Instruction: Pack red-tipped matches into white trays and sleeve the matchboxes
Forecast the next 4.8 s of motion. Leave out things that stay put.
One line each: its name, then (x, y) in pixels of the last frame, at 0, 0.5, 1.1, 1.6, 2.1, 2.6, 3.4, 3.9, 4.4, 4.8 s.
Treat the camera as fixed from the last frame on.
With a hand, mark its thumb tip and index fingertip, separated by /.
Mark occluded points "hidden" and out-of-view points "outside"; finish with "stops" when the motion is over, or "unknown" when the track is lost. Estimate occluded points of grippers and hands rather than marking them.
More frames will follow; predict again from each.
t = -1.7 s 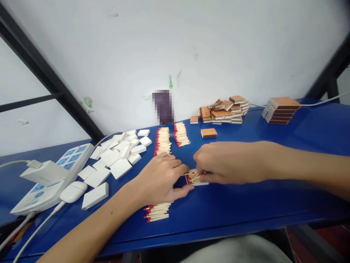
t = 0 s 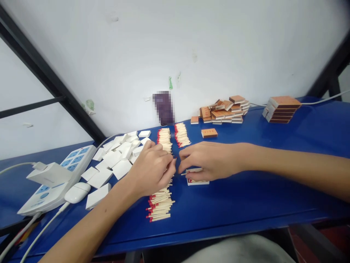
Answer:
white matchbox tray: (197, 178) (197, 178) (197, 178) (197, 178) (197, 178) (197, 178) (195, 171) (197, 178) stops
single red-tipped match: hidden hidden hidden (181, 159) (189, 159) (190, 157) hidden hidden hidden hidden
left hand: (175, 160)/(166, 172) (172, 169)/(172, 170) (170, 174)/(174, 170) (172, 177)/(185, 165) (170, 175)/(175, 174) (169, 172)/(174, 172) (180, 166)/(182, 166) (187, 179)/(189, 167) (190, 183)/(191, 185) (181, 164)/(171, 178)
right hand: (190, 178)/(183, 177) (200, 171)/(195, 173) (200, 171)/(197, 170) (191, 157)/(188, 161) (194, 159)/(188, 164) (194, 155)/(195, 158) (199, 182)/(195, 171) (202, 190)/(195, 172) (188, 146)/(185, 143) (187, 144)/(187, 146)

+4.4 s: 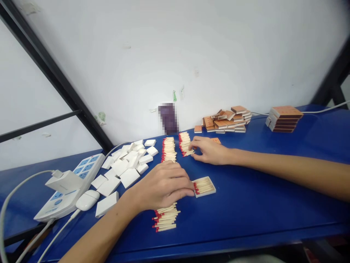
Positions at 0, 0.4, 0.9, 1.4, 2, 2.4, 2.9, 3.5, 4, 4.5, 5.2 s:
left hand: (196, 193)/(196, 194) (187, 174)/(177, 187) (193, 185)/(191, 176) (198, 194)/(194, 181) (197, 193)/(195, 183) stops
right hand: (193, 155)/(190, 152) (192, 153)/(192, 155) (194, 154)/(194, 156) (193, 156)/(190, 156) (193, 157)/(190, 158) stops

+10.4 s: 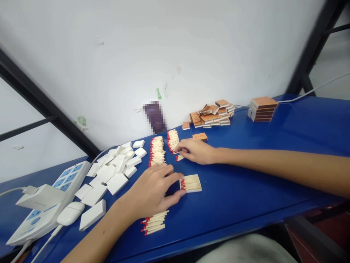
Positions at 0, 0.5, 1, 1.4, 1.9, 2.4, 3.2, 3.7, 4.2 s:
right hand: (182, 152)/(177, 154) (181, 151)/(178, 153) (182, 151)/(177, 153) (184, 151)/(177, 152) (183, 151)/(175, 152) (183, 152)/(176, 153) (184, 160)/(184, 159) (187, 155)/(189, 158) (192, 163)/(192, 160)

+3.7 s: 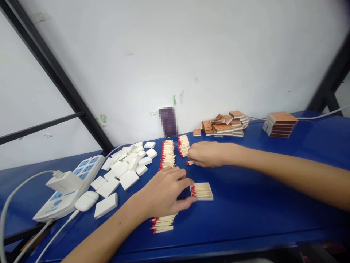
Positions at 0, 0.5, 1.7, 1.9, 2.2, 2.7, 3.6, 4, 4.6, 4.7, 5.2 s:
small bunch of red-tipped matches: (191, 162) (195, 166) (193, 167) (193, 166) (198, 164) (196, 183) (198, 185) stops
right hand: (197, 161)/(199, 164) (202, 169)/(202, 166) (202, 164)/(201, 164) (201, 162)/(201, 164) (204, 165)/(209, 168) (204, 179)/(208, 180) (209, 186)/(208, 188) (211, 192)/(205, 184) (207, 187)/(213, 188) (208, 188)/(212, 188) (208, 187)/(210, 186)

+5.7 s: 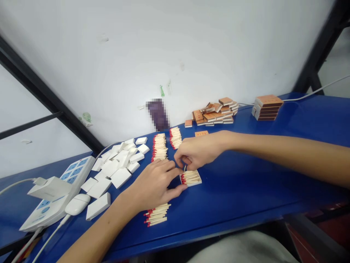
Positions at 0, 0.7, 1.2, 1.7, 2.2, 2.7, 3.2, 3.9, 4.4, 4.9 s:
single red-tipped match: (185, 169) (183, 163) (186, 169) (187, 163) (188, 158) hidden hidden hidden hidden hidden
right hand: (191, 169)/(185, 171) (193, 163)/(185, 167) (190, 171)/(187, 170) (193, 173)/(194, 171) (195, 155)/(195, 156) (188, 172)/(187, 166) (191, 173)/(193, 170) (190, 174)/(192, 171) (192, 173)/(194, 171) (192, 175)/(196, 172)

